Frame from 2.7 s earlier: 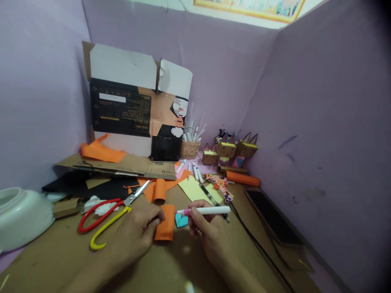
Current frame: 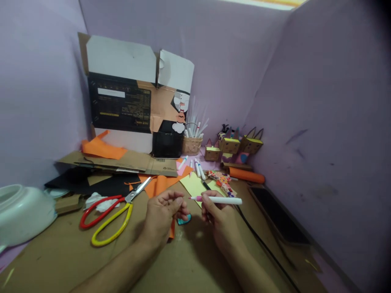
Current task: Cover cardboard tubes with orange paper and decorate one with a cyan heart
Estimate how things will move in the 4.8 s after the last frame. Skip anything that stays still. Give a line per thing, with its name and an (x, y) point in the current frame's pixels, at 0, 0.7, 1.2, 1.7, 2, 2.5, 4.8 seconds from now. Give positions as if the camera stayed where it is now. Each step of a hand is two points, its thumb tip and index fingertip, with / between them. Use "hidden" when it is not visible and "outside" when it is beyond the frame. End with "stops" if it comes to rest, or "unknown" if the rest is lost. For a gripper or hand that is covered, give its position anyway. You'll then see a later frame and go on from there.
white marker with pink band: (219, 200) (218, 216) (220, 213) (220, 211) (218, 203) (206, 204) hidden
left hand: (187, 199)/(183, 197) (192, 203)/(185, 198) (193, 208)/(189, 202) (187, 205)/(186, 200) (187, 199)/(184, 196) (193, 201)/(187, 201) unknown
right hand: (203, 194)/(203, 198) (194, 207)/(200, 199) (196, 209)/(203, 199) (196, 213)/(203, 200) (208, 212)/(207, 196) (202, 209)/(195, 198) (243, 235)/(251, 240)

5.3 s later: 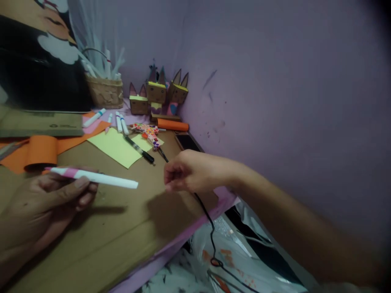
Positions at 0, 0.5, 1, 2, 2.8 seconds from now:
left hand: (94, 187)/(88, 178) (89, 183)/(86, 181) (83, 182)/(89, 179) (97, 190)/(96, 178) (94, 189)/(85, 183)
right hand: (167, 191)/(169, 191) (220, 231)/(228, 233) (142, 189)/(141, 184) (110, 196)/(114, 190) (127, 193)/(132, 184)

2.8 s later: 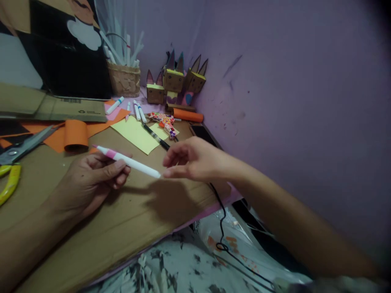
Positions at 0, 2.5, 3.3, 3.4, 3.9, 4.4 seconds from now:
white marker with pink band: (129, 163) (121, 157) (109, 155) (109, 154) (123, 138) (133, 133)
left hand: (130, 168)/(121, 163) (128, 163)/(128, 168) (108, 146)/(110, 158) (107, 146)/(110, 158) (118, 152)/(118, 152) (133, 165)/(139, 171)
right hand: (157, 174)/(159, 167) (128, 161)/(135, 163) (101, 159)/(117, 162) (101, 160)/(118, 162) (118, 140)/(119, 138) (128, 132)/(129, 125)

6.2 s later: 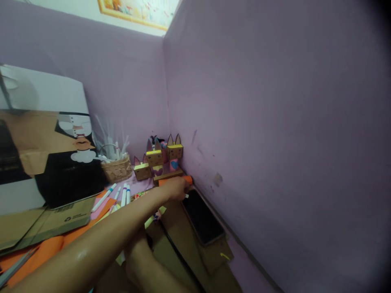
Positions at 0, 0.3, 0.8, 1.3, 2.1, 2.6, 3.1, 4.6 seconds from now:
white marker with pink band: (111, 240) (109, 238) (105, 233) (80, 274) (82, 272) outside outside (130, 180)
white marker cap: (186, 195) (185, 195) (70, 202) (8, 278) (30, 277) outside outside (121, 175)
left hand: (190, 194)/(188, 191) (193, 191)/(192, 189) (89, 198)/(94, 201) (41, 264)/(37, 263) (56, 265)/(59, 260) (14, 261)/(54, 249) (34, 273)/(77, 264) unknown

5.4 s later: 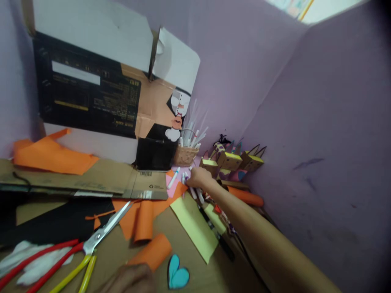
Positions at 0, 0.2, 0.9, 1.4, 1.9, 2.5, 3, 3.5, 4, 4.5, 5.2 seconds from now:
orange paper-covered tube: (152, 254) (152, 254) (151, 249) hidden hidden (170, 278) (173, 281) (169, 271) (173, 272) (172, 277) (172, 277)
cyan paper heart: (177, 273) (177, 273) (177, 273) (173, 266) (179, 272) (178, 276) (176, 279) (176, 267) (175, 271) (172, 277) (173, 279)
white marker with purple band: (193, 192) (193, 192) (192, 245) (189, 248) (211, 255) (210, 254) (205, 257) (207, 250) (203, 252) (199, 255) (200, 257)
right hand: (187, 179)/(191, 177) (192, 179)/(195, 178) (187, 270)/(193, 262) (185, 277)/(183, 268) (193, 280)/(194, 268) (190, 283)/(197, 277) (189, 283)/(193, 282) (191, 272)/(195, 271) (186, 277)/(190, 274) (185, 282)/(187, 277) (187, 286)/(190, 280)

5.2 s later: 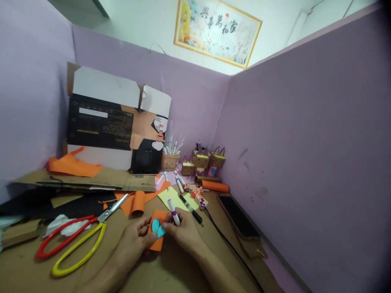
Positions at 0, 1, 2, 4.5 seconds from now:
white marker with cyan band: (161, 179) (161, 179) (161, 179) (171, 176)
left hand: (164, 230)/(161, 220) (162, 230)/(160, 219) (165, 228)/(162, 224) (156, 227)/(154, 235)
right hand: (165, 227)/(167, 224) (164, 227)/(167, 222) (157, 230)/(164, 223) (168, 176)/(167, 182)

